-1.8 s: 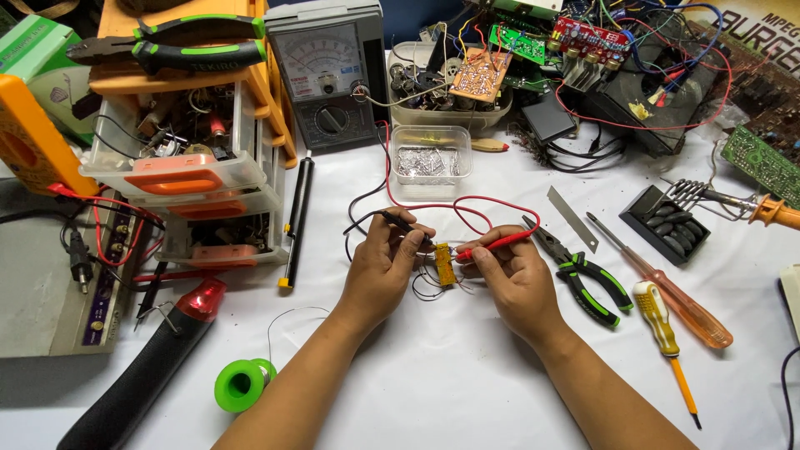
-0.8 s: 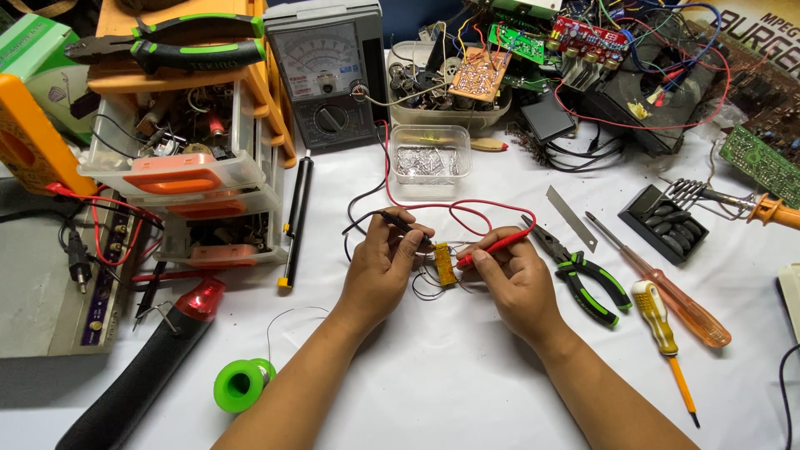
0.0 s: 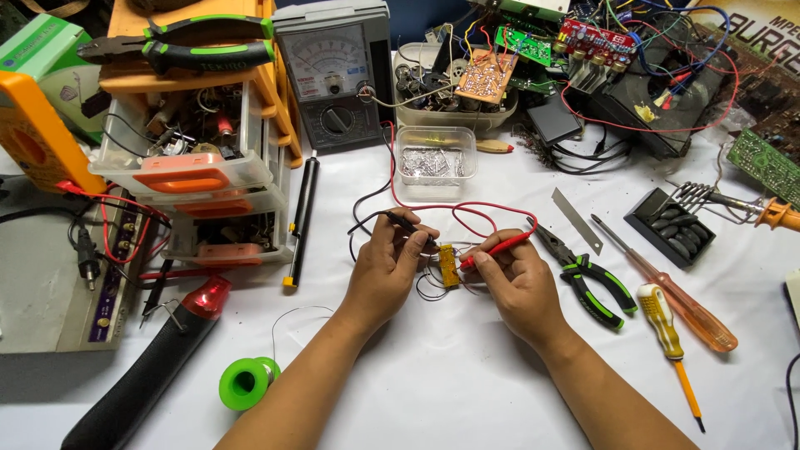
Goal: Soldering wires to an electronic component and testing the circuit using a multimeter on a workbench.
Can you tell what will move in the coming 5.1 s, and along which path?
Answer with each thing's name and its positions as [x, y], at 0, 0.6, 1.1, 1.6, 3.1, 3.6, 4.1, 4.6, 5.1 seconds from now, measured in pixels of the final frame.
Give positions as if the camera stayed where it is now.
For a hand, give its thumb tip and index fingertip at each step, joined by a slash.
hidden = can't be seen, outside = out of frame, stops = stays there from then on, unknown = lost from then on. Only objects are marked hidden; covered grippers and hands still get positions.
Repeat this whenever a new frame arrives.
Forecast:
right hand: [480, 258]/[479, 252] [486, 238]/[488, 233] [487, 239]/[488, 233] [491, 238]/[492, 232] [486, 244]/[487, 239] stops

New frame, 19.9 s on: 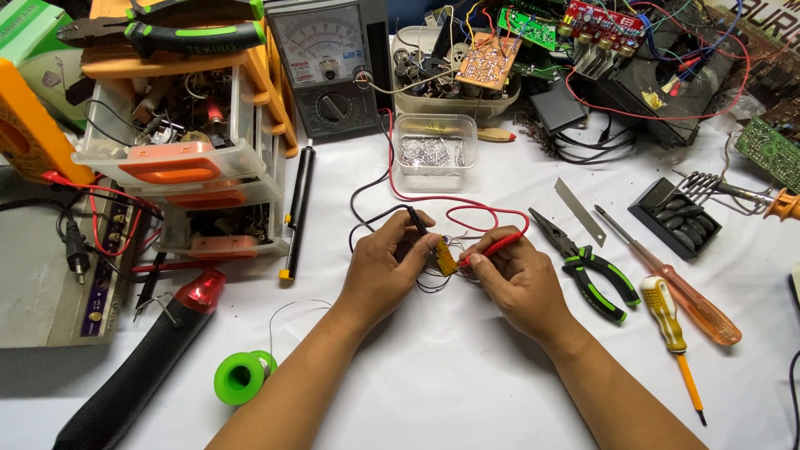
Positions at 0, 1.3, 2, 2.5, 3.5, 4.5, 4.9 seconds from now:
small yellow circuit board with wires: [444, 256] [447, 255] [442, 263] [442, 263] [425, 270] stops
red multimeter probe: [491, 249] [492, 249] [560, 217] [584, 180] [458, 277] [428, 121] [341, 162]
black multimeter probe: [418, 222] [421, 227] [357, 218] [349, 217] [334, 228] [346, 228] [348, 231]
left hand: [438, 239]/[433, 225] [443, 244]/[440, 229] [382, 217]/[381, 202] [363, 225]/[377, 219] [362, 232]/[370, 225] [381, 263]/[364, 237] [404, 281]/[398, 265]
right hand: [475, 257]/[477, 250] [474, 258]/[477, 251] [555, 215]/[558, 193] [560, 188]/[563, 173] [439, 288]/[451, 283] [443, 161]/[433, 104] [331, 180]/[333, 148]

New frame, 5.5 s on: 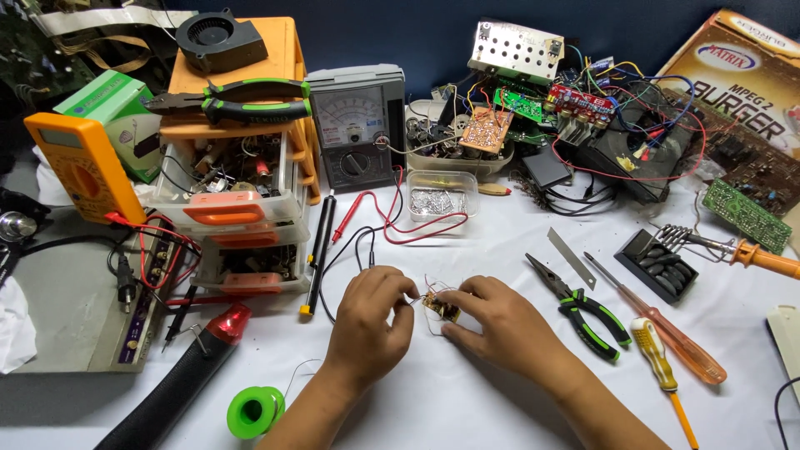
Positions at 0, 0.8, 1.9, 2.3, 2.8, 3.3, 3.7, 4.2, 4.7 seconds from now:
small yellow circuit board with wires: [439, 305] [462, 308] [444, 305] [445, 306] [451, 309] [449, 319] [454, 317] stops
left hand: [395, 303]/[410, 297] [445, 310]/[444, 287] [440, 305]/[436, 310] [431, 299]/[432, 305] [431, 316]/[452, 296] [448, 331]/[454, 302] [444, 325]/[440, 323] [450, 332]/[440, 324] [460, 334]/[444, 326]
right hand: [445, 327]/[436, 297] [473, 308]/[465, 301] [462, 320]/[449, 312] [463, 318]/[453, 311] [462, 313]/[450, 294] [472, 317]/[483, 280] [477, 307]/[484, 286] [475, 294]/[477, 288] [478, 288]/[476, 285]

